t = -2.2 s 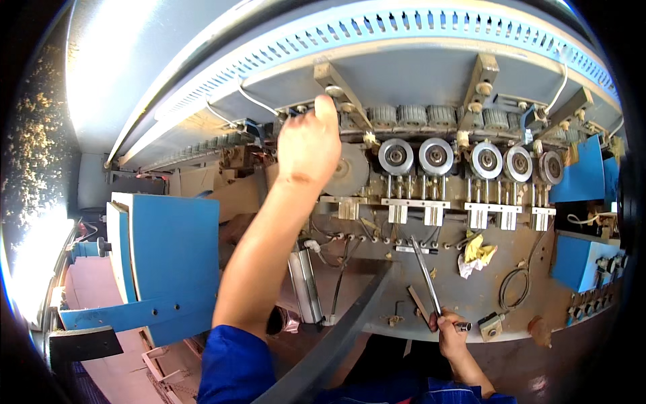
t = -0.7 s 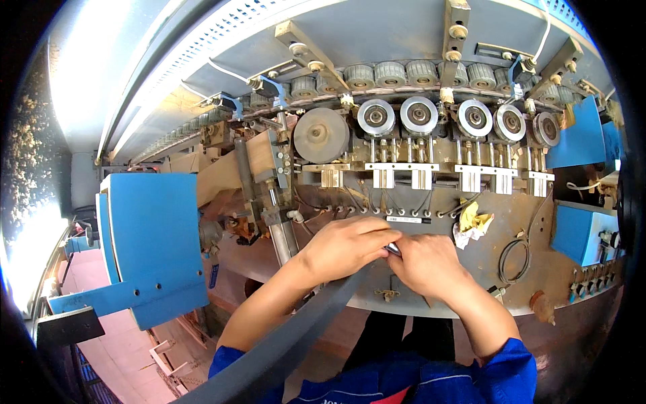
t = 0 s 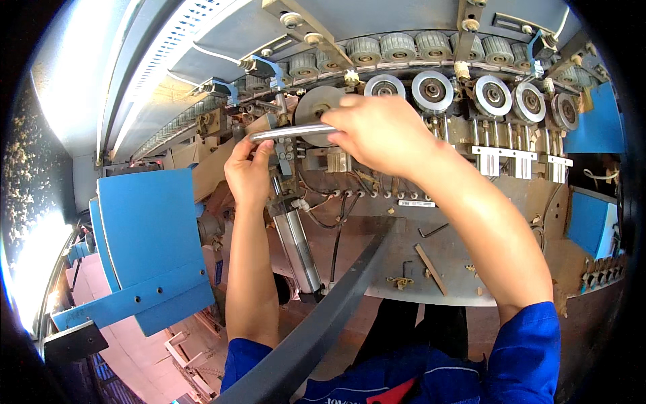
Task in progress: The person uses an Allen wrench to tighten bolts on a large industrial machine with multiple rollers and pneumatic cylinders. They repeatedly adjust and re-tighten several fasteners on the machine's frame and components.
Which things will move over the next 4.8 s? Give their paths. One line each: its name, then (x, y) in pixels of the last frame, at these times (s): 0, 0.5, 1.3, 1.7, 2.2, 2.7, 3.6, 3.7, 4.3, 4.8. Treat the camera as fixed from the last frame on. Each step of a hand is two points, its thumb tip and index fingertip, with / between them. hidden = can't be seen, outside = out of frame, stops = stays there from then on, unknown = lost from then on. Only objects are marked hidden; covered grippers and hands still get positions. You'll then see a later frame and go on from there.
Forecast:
L-shaped chrome socket wrench: (299, 130) (297, 121) (297, 165) (288, 178) (291, 202) (455, 258) (462, 246) stops
left hand: (270, 144)/(264, 139) (276, 142)/(267, 140) (278, 143)/(274, 135) (278, 144)/(275, 135) (258, 160)/(248, 148) (305, 288)/(296, 284) (316, 248)/(299, 242) (318, 251)/(305, 247) (307, 252)/(291, 250) (310, 252)/(293, 250)
right hand: (341, 135)/(342, 129) (329, 120)/(336, 115) (335, 199)/(333, 181) (310, 217)/(312, 193) (332, 230)/(323, 207) (460, 272)/(465, 269) (527, 294)/(519, 291) stops

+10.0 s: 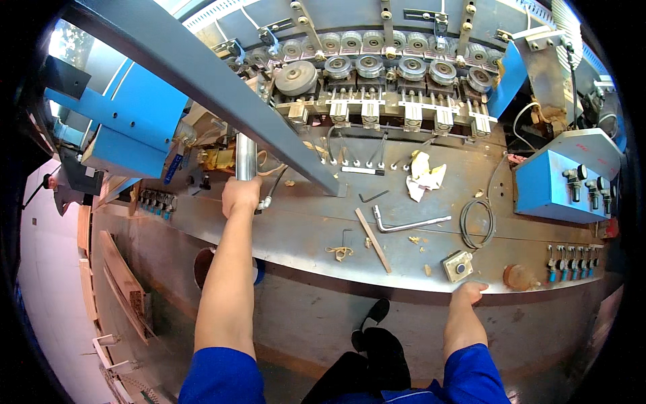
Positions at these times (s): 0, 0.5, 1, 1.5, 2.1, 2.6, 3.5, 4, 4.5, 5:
left hand: (261, 179)/(244, 183) (260, 178)/(243, 182) (261, 178)/(244, 182) (260, 178)/(244, 182) (262, 177)/(244, 182) (258, 181)/(242, 185) (244, 187)/(257, 204) (241, 184)/(256, 206) stops
right hand: (490, 285)/(475, 292) (489, 285)/(475, 293) (489, 285)/(475, 293) (489, 285)/(475, 293) (489, 287)/(474, 293) (488, 289)/(475, 297) (482, 305)/(469, 307) (415, 305)/(414, 309) (411, 292)/(411, 294) (405, 280)/(406, 281)

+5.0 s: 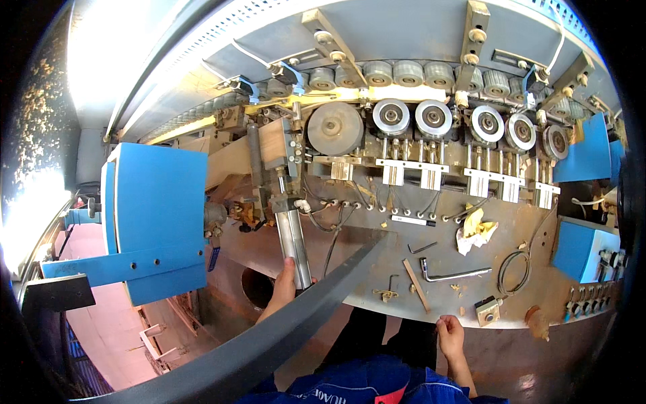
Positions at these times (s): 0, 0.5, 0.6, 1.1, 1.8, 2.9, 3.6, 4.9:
right hand: (440, 321)/(440, 320) (351, 223)/(355, 210) (326, 201)/(328, 185) (296, 174)/(295, 163) (303, 174)/(302, 160) (405, 201)/(416, 175) (410, 181)/(421, 147) (417, 207)/(424, 178)

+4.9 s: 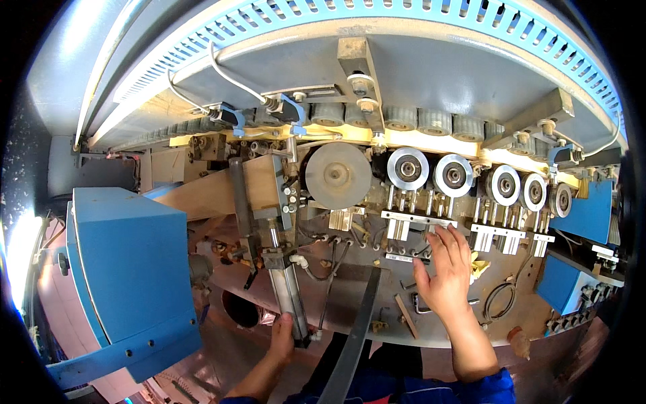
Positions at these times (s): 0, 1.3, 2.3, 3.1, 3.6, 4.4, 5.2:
right hand: (422, 265)/(433, 238) (425, 311)/(431, 299) (424, 309)/(430, 298) (422, 311)/(428, 299) (419, 305)/(424, 292) (297, 206)/(286, 188) (293, 218)/(288, 203)

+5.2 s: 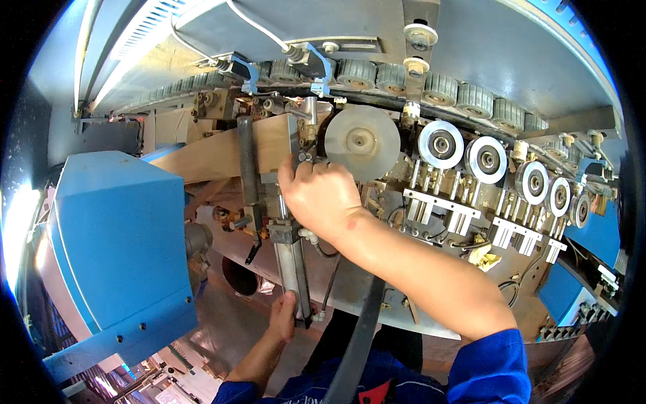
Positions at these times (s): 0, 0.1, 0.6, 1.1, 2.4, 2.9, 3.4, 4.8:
L-shaped chrome socket wrench: (464, 295) (464, 295) (464, 295) (464, 295) (464, 295) (464, 295) (464, 295) (374, 251)
left hand: (288, 291)/(306, 298) (288, 291)/(306, 299) (284, 290)/(305, 295) (285, 292)/(304, 295) (287, 292)/(304, 295) (284, 290)/(304, 295) (274, 290)/(294, 291) (286, 291)/(306, 297)
right hand: (305, 187)/(301, 171) (306, 202)/(305, 189) (375, 252)/(380, 243) (322, 204)/(317, 181) (312, 199)/(312, 185) (542, 386)/(507, 394) (475, 349)/(467, 347) (381, 271)/(382, 242)

